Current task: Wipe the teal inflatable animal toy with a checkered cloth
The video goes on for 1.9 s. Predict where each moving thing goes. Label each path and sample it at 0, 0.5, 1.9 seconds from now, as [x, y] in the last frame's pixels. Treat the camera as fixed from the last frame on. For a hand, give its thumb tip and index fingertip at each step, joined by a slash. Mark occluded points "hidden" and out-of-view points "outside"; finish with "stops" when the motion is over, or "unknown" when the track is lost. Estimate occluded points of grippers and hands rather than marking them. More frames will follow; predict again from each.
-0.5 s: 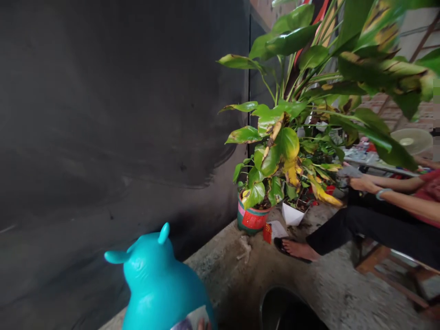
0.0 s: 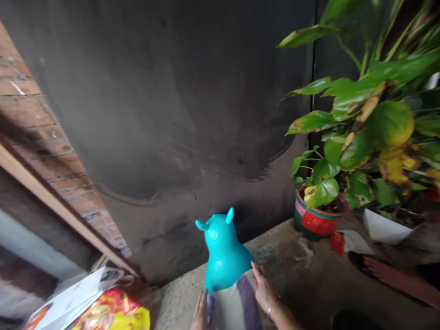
purple and white checkered cloth: [234, 308] [259, 282] outside
left hand: [210, 310]/[210, 290] [275, 271]/[278, 294] outside
right hand: [256, 280]/[251, 263] [260, 279]/[255, 276] [271, 286]/[264, 284]

